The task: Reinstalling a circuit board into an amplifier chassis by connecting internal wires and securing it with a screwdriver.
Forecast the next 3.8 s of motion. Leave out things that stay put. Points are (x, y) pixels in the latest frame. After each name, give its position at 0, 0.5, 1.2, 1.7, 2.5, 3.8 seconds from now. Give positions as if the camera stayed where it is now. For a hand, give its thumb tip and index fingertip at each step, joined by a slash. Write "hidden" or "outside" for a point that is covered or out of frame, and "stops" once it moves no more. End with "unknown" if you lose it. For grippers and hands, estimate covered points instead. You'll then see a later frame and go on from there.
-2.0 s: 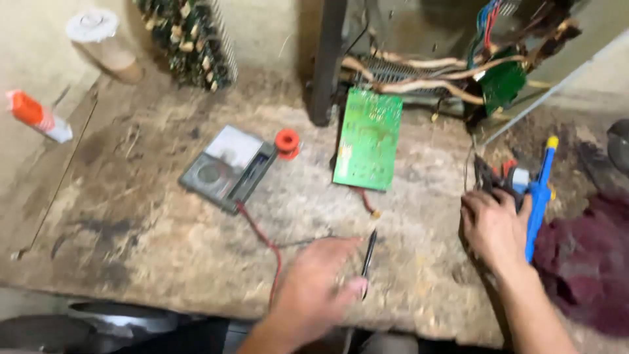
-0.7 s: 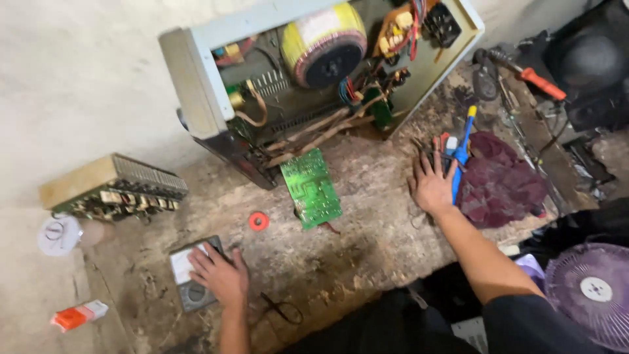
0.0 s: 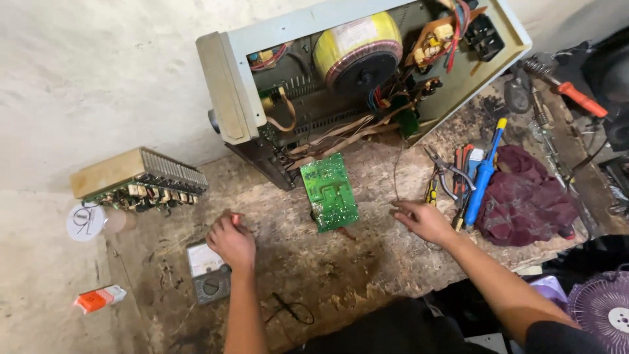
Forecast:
open metal amplifier chassis: (354, 88) (354, 88) (358, 82) (345, 179) (340, 210) (343, 212)
green circuit board with capacitors: (329, 193) (329, 193) (329, 193) (329, 193) (329, 193) (351, 307)
red solder spool: (235, 219) (220, 219) stops
left hand: (239, 226)/(231, 222) (251, 197)/(243, 168) (192, 131)/(202, 121) (193, 197)/(200, 190) (234, 185)/(237, 192) (351, 335)/(337, 331)
right hand: (397, 215)/(393, 204) (454, 164)/(436, 166) (451, 53)/(434, 50) (436, 93)/(418, 95) (432, 149)/(424, 155) (516, 311)/(490, 281)

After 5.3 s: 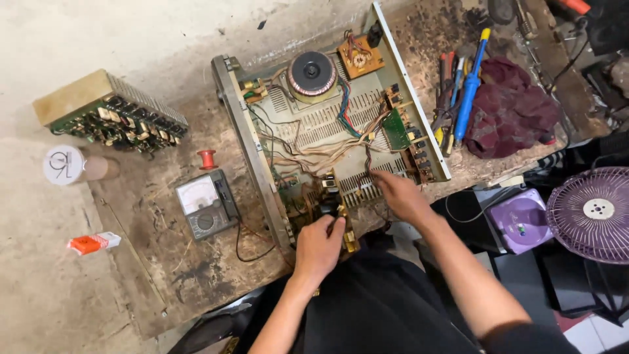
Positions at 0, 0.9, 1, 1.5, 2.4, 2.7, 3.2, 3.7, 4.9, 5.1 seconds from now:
green circuit board with capacitors: (334, 205) (337, 177) (333, 176) (344, 181) (338, 176) (332, 166) (323, 160) (337, 164) stops
left hand: (341, 219)/(337, 241) (388, 183)/(379, 184) (378, 183)/(368, 176) (364, 194)/(358, 180) (363, 183)/(361, 177) (357, 172)/(354, 170) (351, 178)/(345, 158) (324, 195)/(303, 181) (335, 198)/(313, 186) (335, 197)/(313, 188)
right hand: (381, 181)/(371, 171) (325, 153)/(328, 139) (333, 151)/(336, 144) (354, 140)/(347, 131) (337, 146)/(337, 137) (338, 150)/(345, 148) (339, 170)/(333, 147) (355, 179)/(357, 160) (355, 171)/(352, 156) (356, 171)/(353, 157)

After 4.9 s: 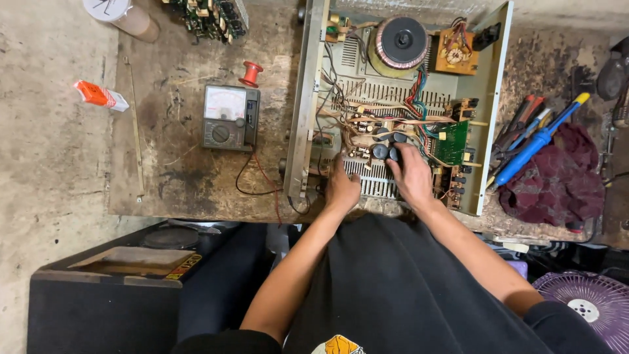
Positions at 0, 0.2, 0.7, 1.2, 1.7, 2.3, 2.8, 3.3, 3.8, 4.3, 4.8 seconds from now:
right hand: (387, 161)/(393, 145) (388, 161)/(393, 146) (388, 160)/(393, 146) (387, 162)/(392, 147) (387, 162)/(392, 147) (405, 187)/(416, 168) (399, 193)/(410, 170) stops

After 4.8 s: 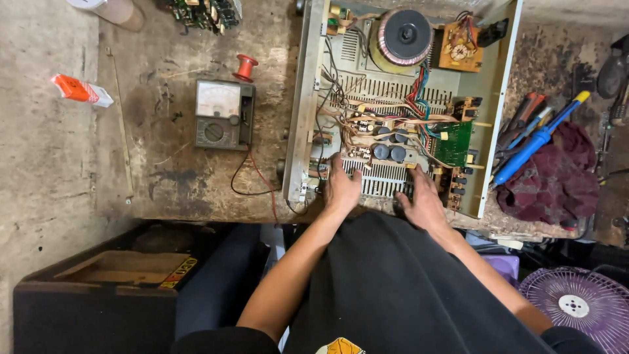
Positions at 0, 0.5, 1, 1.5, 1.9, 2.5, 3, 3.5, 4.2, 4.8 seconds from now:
left hand: (361, 172)/(342, 156) (362, 173)/(341, 155) (360, 174)/(340, 154) (362, 172)/(341, 150) (366, 174)/(343, 151) (365, 173)/(343, 152) (365, 174)/(343, 152) (364, 176)/(344, 151) (364, 178)/(342, 154) (374, 185)/(349, 157)
right hand: (398, 195)/(410, 170) (397, 195)/(410, 170) (397, 196)/(411, 171) (398, 196)/(411, 172) (398, 197)/(412, 172) (398, 197)/(412, 172) (397, 198)/(411, 172) (398, 196)/(411, 171) (398, 197)/(411, 172) (414, 207)/(414, 184)

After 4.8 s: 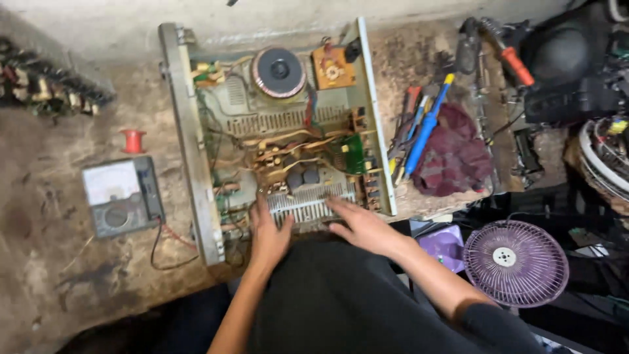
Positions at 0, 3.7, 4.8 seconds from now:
gray analog multimeter: (122, 196) (77, 278) (95, 262)
left hand: (292, 215)/(262, 195) (98, 218)/(89, 217) (321, 205)/(329, 204)
right hand: (332, 224)/(327, 202) (432, 206)/(430, 196) (402, 240)/(406, 222)

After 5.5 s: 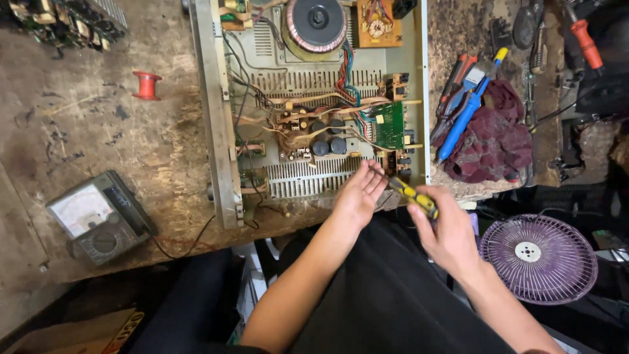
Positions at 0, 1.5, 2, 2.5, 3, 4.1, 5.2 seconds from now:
yellow and black screwdriver: (413, 196) (390, 155) (389, 155) (388, 155) (383, 152) (378, 159) hidden
left hand: (366, 160)/(374, 160) (374, 153)/(379, 155) (374, 154)/(380, 154) (374, 147)/(379, 154) (366, 147)/(371, 156) (368, 144)/(373, 156) (361, 185)/(367, 186)
right hand: (409, 205)/(417, 187) (384, 160)/(389, 148) (383, 162)/(391, 151) (382, 161)/(391, 149) (376, 154)/(400, 158) (368, 167)/(379, 146) (368, 167)/(381, 164)

